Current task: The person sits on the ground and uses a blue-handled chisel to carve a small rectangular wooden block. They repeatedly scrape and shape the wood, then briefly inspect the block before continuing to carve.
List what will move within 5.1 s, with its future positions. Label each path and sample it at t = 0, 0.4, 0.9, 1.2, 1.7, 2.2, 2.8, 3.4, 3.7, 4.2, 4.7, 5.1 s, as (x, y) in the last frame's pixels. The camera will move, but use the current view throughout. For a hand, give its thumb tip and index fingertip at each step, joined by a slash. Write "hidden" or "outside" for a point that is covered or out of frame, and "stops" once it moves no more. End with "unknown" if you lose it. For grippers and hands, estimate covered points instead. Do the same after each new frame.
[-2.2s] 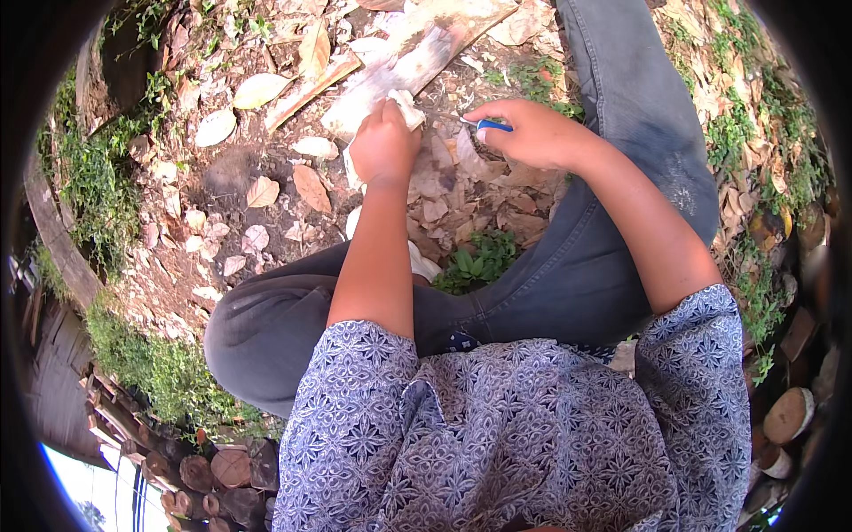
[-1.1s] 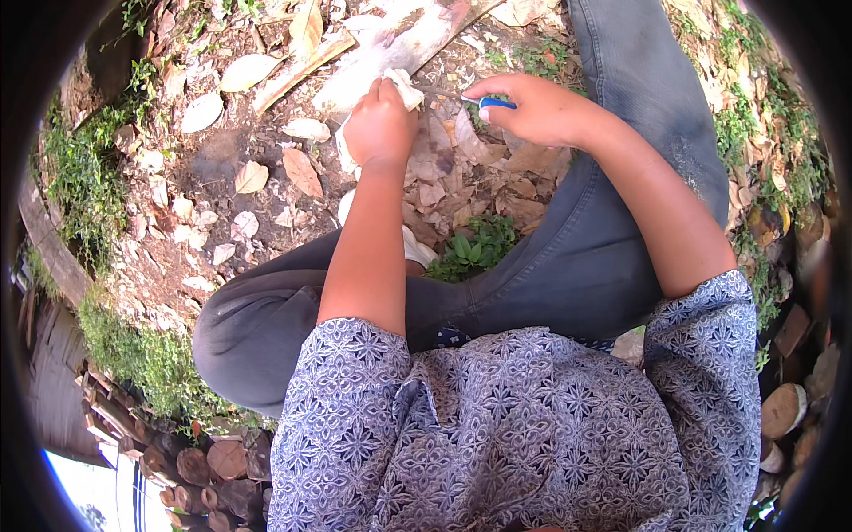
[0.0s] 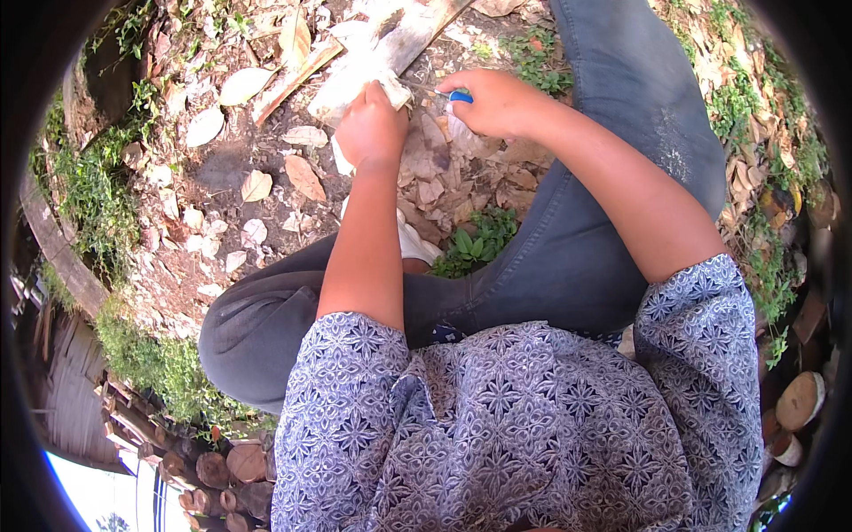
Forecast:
blue-handled chisel: (454, 96) (439, 88) (464, 84) (456, 84) (444, 90) (453, 91) (457, 82) (452, 76) (439, 92) (451, 76) (446, 68) (439, 76)
right hand: (454, 108)/(443, 92) (436, 100)/(428, 83) (465, 97)/(452, 84) (464, 95)/(446, 83) (442, 97)/(434, 85) (465, 102)/(447, 85) (461, 91)/(451, 76) (459, 84)/(447, 71) (443, 98)/(436, 83) (455, 88)/(444, 73) (450, 82)/(441, 70) (455, 91)/(434, 74)

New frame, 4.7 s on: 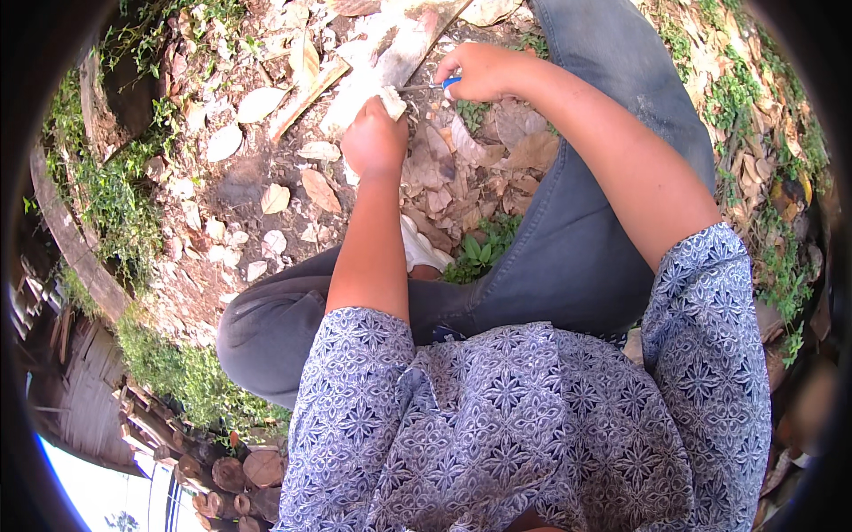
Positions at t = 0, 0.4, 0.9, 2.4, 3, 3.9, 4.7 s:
right hand: (450, 95)/(442, 85) (456, 104)/(436, 88) (465, 97)/(437, 79) (455, 108)/(449, 99) (462, 95)/(462, 85) (444, 106)/(447, 97) (456, 91)/(462, 84)

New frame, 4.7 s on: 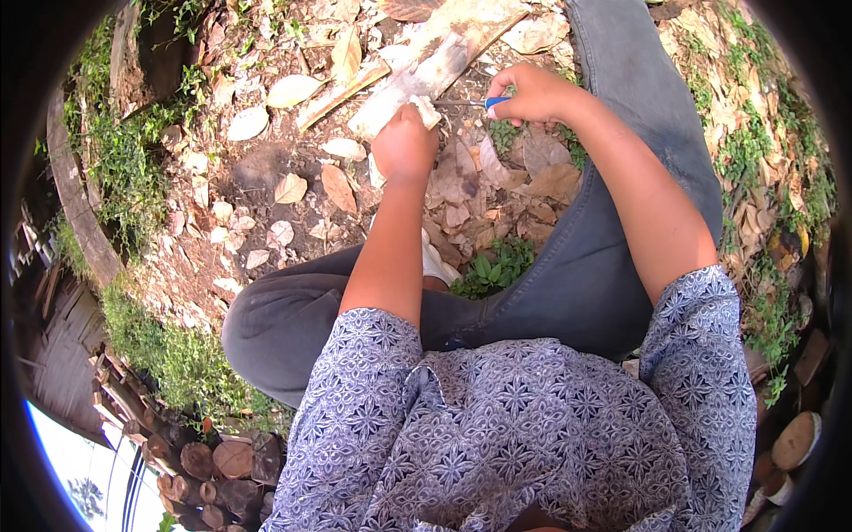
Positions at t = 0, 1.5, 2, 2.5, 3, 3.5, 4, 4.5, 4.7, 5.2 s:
right hand: (495, 113)/(500, 107) (495, 113)/(491, 104) (502, 111)/(500, 96) (501, 110)/(500, 97) (491, 117)/(492, 107) (502, 109)/(501, 96) (504, 104)/(501, 94) (500, 102)/(496, 90) stops

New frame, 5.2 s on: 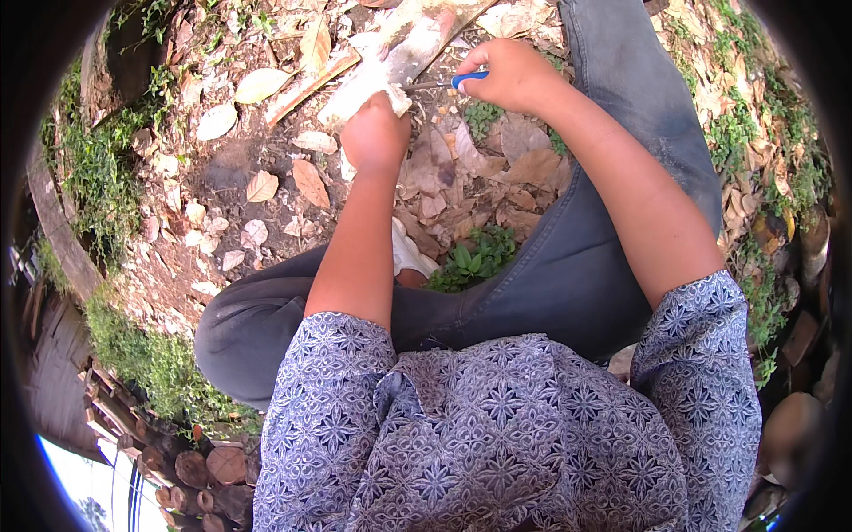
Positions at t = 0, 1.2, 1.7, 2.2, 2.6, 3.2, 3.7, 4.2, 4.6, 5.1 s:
left hand: (401, 115)/(382, 111) (388, 108)/(368, 100) (394, 111)/(376, 102) (389, 107)/(368, 101) (392, 108)/(370, 103) (395, 113)/(375, 105) (397, 110)/(376, 103) (396, 113)/(377, 105) (400, 115)/(381, 105) (396, 113)/(374, 107)
right hand: (464, 84)/(463, 75) (463, 91)/(462, 87) (452, 96)/(455, 90) (454, 97)/(456, 87) (458, 89)/(459, 79) (447, 85)/(452, 75) (457, 89)/(459, 81) (458, 88)/(457, 79) (446, 81)/(448, 71) (465, 95)/(466, 86)

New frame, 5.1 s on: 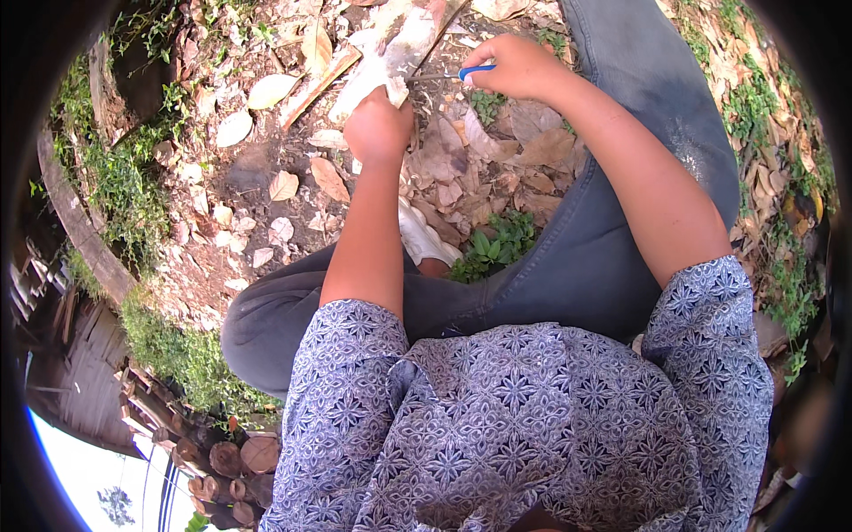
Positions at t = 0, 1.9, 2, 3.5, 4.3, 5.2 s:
right hand: (470, 81)/(471, 72) (468, 69)/(461, 56) (469, 68)/(460, 56) (457, 83)/(459, 74) (466, 82)/(465, 69) (461, 75)/(460, 63)

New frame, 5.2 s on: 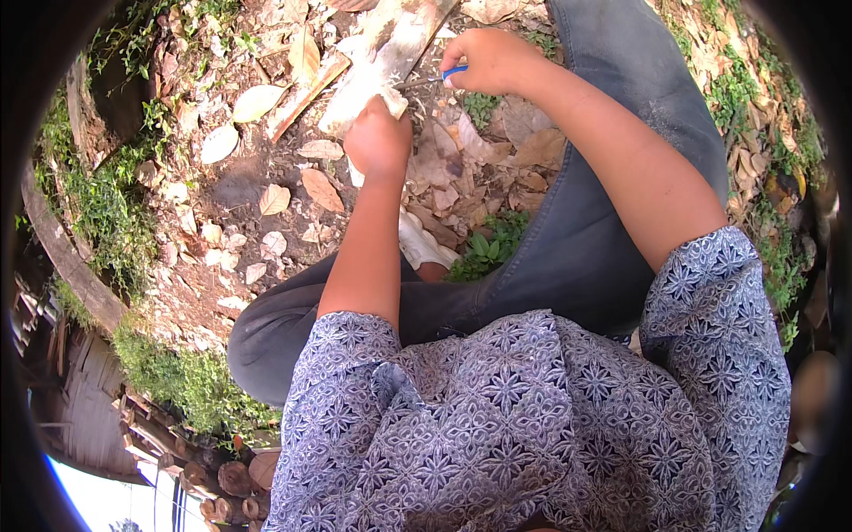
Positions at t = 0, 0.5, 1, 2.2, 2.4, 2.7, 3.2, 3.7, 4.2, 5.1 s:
blue-handled chisel: (445, 74) (451, 85) (456, 51) (426, 102) (425, 106) (414, 122) (431, 107) (431, 106) (423, 134) (427, 103)
small pale wooden block: (391, 101) (387, 97) (389, 101) (374, 131) (378, 131) (376, 129) (373, 130) (374, 131) (368, 128) (377, 132)
left hand: (402, 114)/(383, 110) (396, 112)/(376, 110) (392, 126)/(374, 97) (388, 144)/(360, 127) (392, 142)/(364, 127) (392, 143)/(365, 134) stops
right hand: (453, 80)/(450, 68) (458, 96)/(451, 82) (465, 58)/(459, 49) (435, 106)/(435, 97) (431, 110)/(431, 99) (423, 130)/(424, 118) (438, 113)/(435, 100) (438, 112)/(435, 99) (431, 138)/(431, 128) (435, 109)/(431, 96)

